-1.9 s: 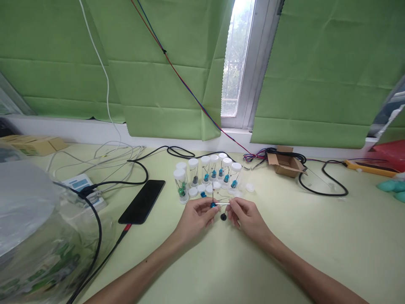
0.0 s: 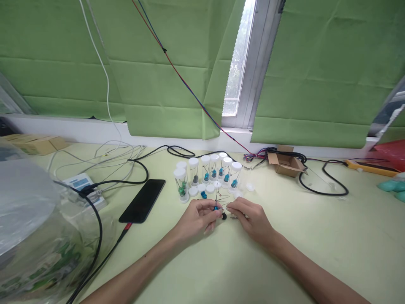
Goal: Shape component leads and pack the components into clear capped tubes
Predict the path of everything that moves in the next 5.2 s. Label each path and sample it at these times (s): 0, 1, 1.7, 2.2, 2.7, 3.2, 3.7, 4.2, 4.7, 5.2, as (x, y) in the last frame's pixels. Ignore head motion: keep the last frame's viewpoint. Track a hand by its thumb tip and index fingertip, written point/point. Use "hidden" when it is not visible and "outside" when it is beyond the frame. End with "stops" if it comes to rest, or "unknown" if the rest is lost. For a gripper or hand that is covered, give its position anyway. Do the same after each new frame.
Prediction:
right hand: (232, 208)/(226, 214) (229, 204)/(226, 210) (230, 201)/(230, 219) (231, 201)/(228, 211) (231, 202)/(233, 214) (230, 200)/(238, 215) (231, 205)/(228, 200) (233, 206)/(231, 211) (231, 200)/(234, 212) (231, 202)/(230, 201)

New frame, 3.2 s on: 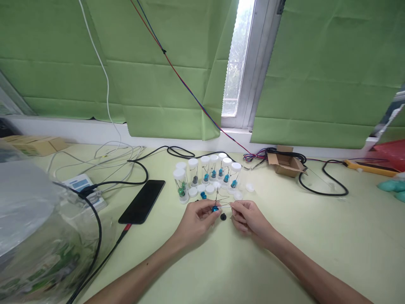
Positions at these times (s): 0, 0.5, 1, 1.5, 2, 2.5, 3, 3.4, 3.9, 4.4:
right hand: (229, 201)/(237, 215) (231, 205)/(228, 201) (233, 206)/(230, 212) (230, 200)/(233, 213) (231, 203)/(229, 201) (234, 205)/(231, 211) (229, 202)/(233, 214) (229, 200)/(234, 214) (231, 207)/(227, 205) (230, 202)/(234, 214)

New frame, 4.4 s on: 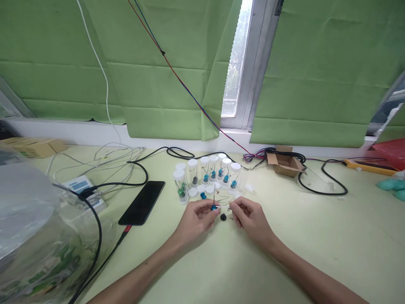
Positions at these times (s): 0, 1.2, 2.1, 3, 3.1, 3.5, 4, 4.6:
right hand: (230, 203)/(233, 215) (232, 206)/(230, 212) (228, 206)/(227, 206) (230, 201)/(235, 214) (230, 201)/(235, 214) (231, 202)/(230, 205) (233, 206)/(229, 212) (230, 203)/(234, 219)

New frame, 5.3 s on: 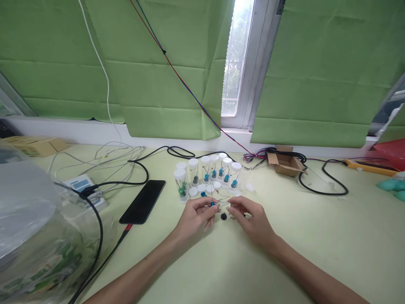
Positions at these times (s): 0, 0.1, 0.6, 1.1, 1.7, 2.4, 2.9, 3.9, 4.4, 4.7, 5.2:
right hand: (230, 209)/(228, 205) (230, 209)/(228, 206) (231, 202)/(235, 215) (231, 199)/(233, 213) (231, 205)/(230, 212) (229, 202)/(233, 216) (229, 201)/(232, 215) (230, 207)/(229, 211) (231, 204)/(237, 215) (232, 204)/(240, 216) (234, 204)/(241, 217)

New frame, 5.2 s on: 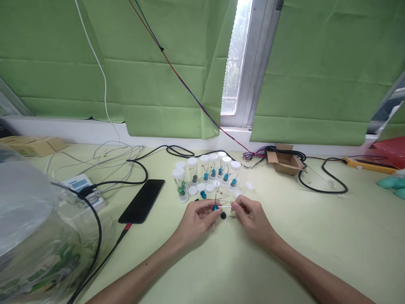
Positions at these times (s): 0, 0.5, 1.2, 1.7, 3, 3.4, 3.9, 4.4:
left hand: (225, 208)/(224, 212) (222, 204)/(220, 205) (217, 203)/(213, 192) (218, 202)/(217, 208) (211, 192)/(210, 207) (210, 191)/(207, 205) (215, 195)/(211, 206) (213, 193)/(214, 205)
right hand: (233, 203)/(240, 216) (235, 200)/(236, 211) (234, 199)/(233, 205) (236, 201)/(235, 207) (225, 215)/(221, 215) (225, 214)/(222, 216) (226, 209)/(221, 210) (226, 205)/(223, 205)

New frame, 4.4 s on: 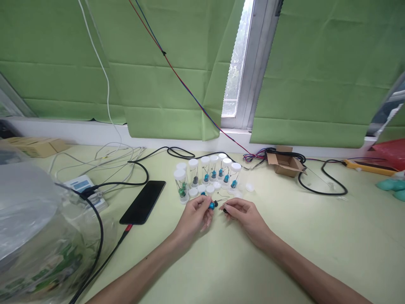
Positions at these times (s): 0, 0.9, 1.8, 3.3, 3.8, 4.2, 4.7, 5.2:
blue component with wire leads: (212, 205) (211, 203) (215, 208) (218, 209) (217, 208) (219, 208) (220, 209) (217, 208)
left hand: (214, 195)/(214, 206) (214, 195)/(213, 207) (217, 198)/(215, 210) (220, 200)/(216, 212) (221, 200)/(217, 212) (221, 202)/(218, 210) (224, 204)/(221, 210) (225, 208)/(220, 209)
right hand: (227, 206)/(223, 206) (226, 209)/(220, 204) (225, 213)/(223, 208) (227, 214)/(222, 212) (226, 214)/(224, 210) (226, 212)/(225, 209) (227, 209)/(227, 212) (227, 207)/(227, 213)

